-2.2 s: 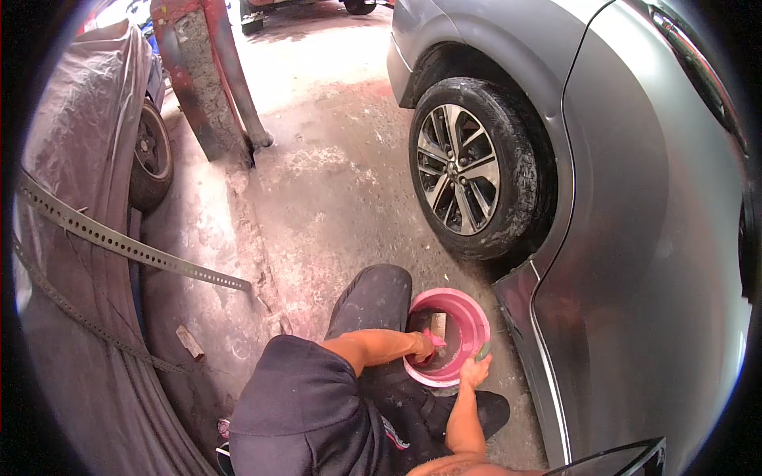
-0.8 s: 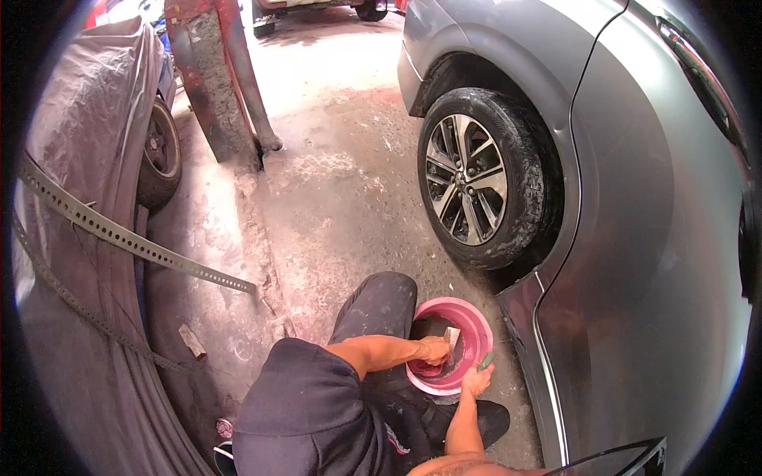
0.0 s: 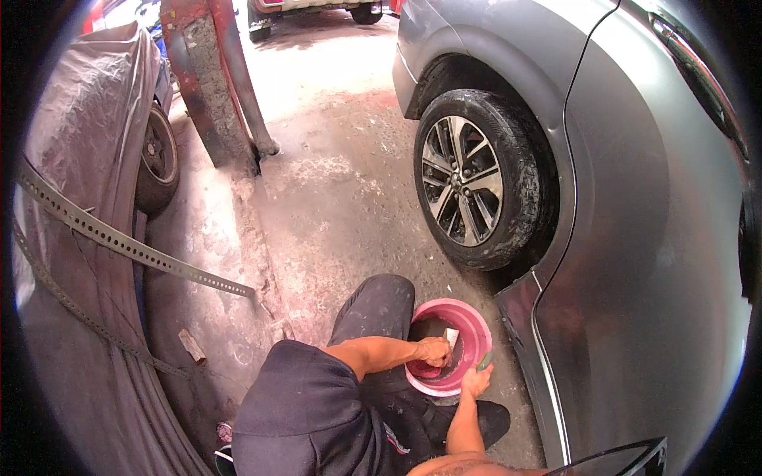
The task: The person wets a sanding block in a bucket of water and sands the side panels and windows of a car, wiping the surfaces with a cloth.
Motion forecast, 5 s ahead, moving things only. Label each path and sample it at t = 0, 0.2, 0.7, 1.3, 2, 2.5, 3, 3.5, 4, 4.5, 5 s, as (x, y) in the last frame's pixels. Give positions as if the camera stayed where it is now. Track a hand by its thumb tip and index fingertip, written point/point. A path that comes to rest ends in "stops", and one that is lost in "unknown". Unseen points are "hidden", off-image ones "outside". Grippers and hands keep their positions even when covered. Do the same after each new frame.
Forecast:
left hand: (438, 361)/(442, 363) (438, 358)/(441, 358) (438, 356)/(441, 356) (440, 349)/(446, 345) (435, 352)/(441, 346) (434, 354)/(440, 346) (441, 348)/(442, 343) (445, 345)/(443, 342) (433, 364)/(437, 364) (438, 362)/(436, 360) (444, 364)/(443, 359)

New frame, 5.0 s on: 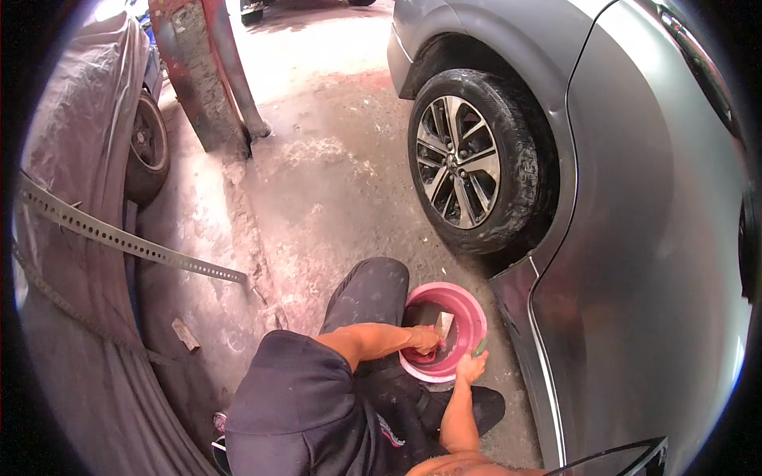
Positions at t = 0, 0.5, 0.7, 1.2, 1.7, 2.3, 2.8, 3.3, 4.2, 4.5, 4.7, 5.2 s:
pink cloth: (427, 351) (427, 352) (431, 346) (432, 344) (432, 343) (431, 342) (425, 350) (432, 342) (441, 347) (435, 350) (447, 361) (457, 392)
left hand: (439, 349)/(437, 344) (437, 328)/(441, 333) (426, 339)/(435, 334) (424, 352)/(438, 346) (427, 355)/(435, 349) (425, 352)/(439, 349) (435, 346)/(439, 345) (426, 354)/(436, 348) (457, 337)/(462, 333) (445, 352)/(450, 343) (446, 378)/(451, 369) (467, 393)/(471, 388)

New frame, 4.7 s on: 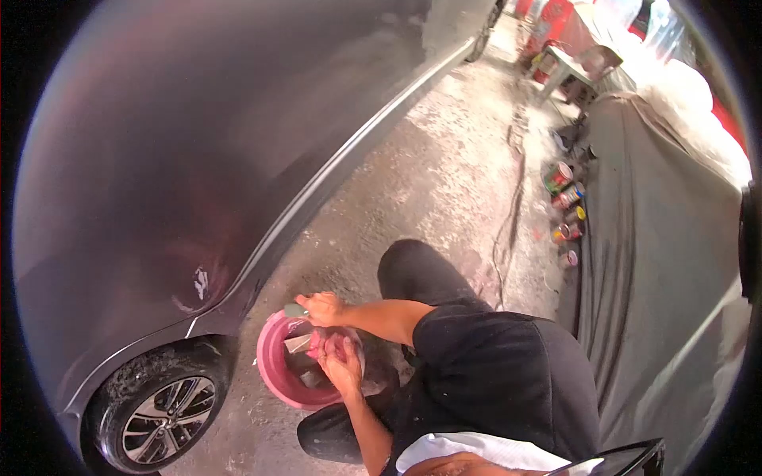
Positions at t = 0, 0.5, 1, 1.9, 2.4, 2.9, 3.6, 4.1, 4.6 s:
pink plastic bucket: (308, 358) (315, 353) (402, 247) (426, 147) (431, 145) (441, 134) (452, 120) (469, 118) (458, 128)
pink cloth: (330, 346) (354, 331) (421, 201) stops
grey-green sanding block: (295, 311) (303, 309) (392, 226) (445, 134) (422, 121) hidden hidden (451, 103) (454, 122)
left hand: (346, 337)/(334, 335) (348, 321)/(340, 318) (347, 56)/(329, 28) (322, 72)/(311, 49) (294, 106)/(276, 91) unknown
right hand: (310, 313)/(303, 299) (317, 313)/(311, 301) (395, 221)/(391, 215) (450, 139)/(452, 135) (428, 119)/(426, 120) unknown

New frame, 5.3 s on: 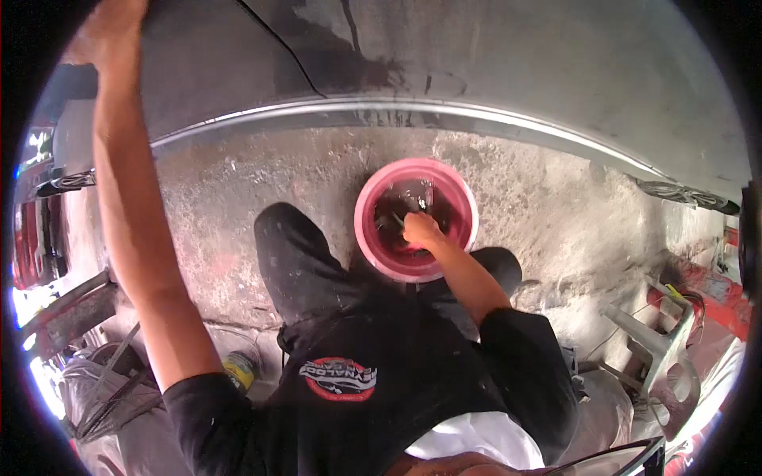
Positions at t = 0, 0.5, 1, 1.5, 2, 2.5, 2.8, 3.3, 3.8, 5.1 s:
pink cloth: (411, 249) (481, 279) hidden hidden hidden hidden hidden hidden hidden hidden
grey-green sanding block: (402, 223) (466, 213) hidden hidden hidden hidden hidden hidden hidden hidden
right hand: (406, 228)/(410, 226) (459, 224)/(452, 215) unknown

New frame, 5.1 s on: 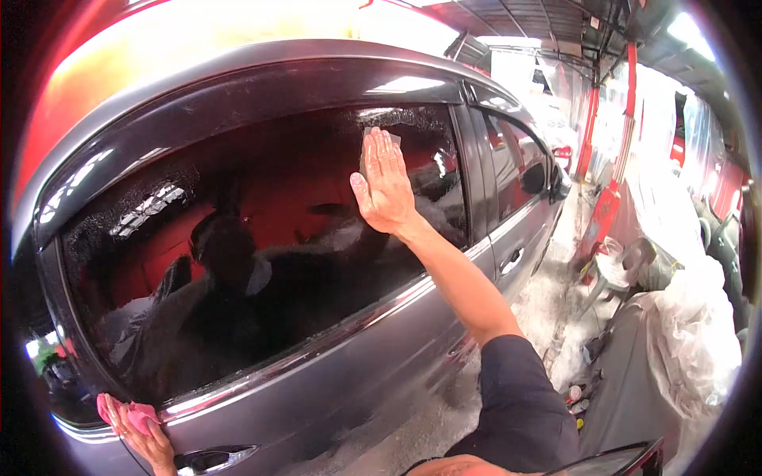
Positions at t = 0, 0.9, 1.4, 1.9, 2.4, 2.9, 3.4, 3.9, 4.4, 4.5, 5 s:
grey-green sanding block: (381, 149) (239, 173) (100, 336) (264, 338) (328, 266) (134, 295) (75, 261) hidden hidden hidden (225, 236)
right hand: (371, 161)/(389, 128) (227, 205)/(238, 153) (125, 376)/(99, 352) (281, 366)/(245, 357) (292, 284)/(301, 262) (158, 352)/(136, 317) (93, 314)/(70, 280) (171, 212)/(176, 165) (270, 158)/(289, 130) (259, 158)/(288, 130) (233, 255)/(225, 206)

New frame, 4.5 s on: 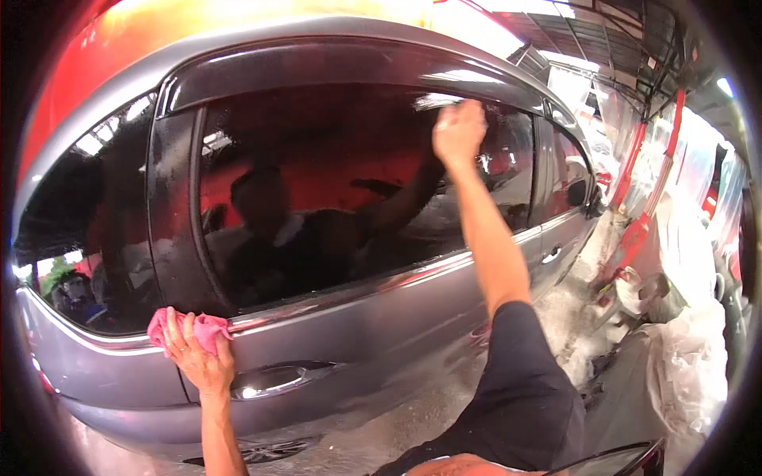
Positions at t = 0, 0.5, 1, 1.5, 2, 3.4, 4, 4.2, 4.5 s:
pink cloth: (189, 331) (189, 330) (190, 332) (188, 335) (179, 339) (176, 341) stops
grey-green sanding block: hidden (399, 157) hidden hidden hidden hidden hidden (505, 201) (508, 187)
left hand: (215, 329)/(186, 310) (212, 331)/(187, 311) (208, 330)/(181, 312) (207, 329)/(176, 313) (190, 332)/(172, 317) (195, 332)/(168, 320) (189, 334)/(169, 321) (186, 336)/(164, 323) (182, 335)/(164, 322)
right hand: (433, 111)/(449, 99) (401, 173)/(407, 135) (490, 121)/(504, 109) (501, 131)/(514, 118) (519, 144)/(532, 141) (501, 207)/(515, 206) (508, 200)/(521, 190) (509, 195)/(523, 184) (502, 194)/(516, 177)

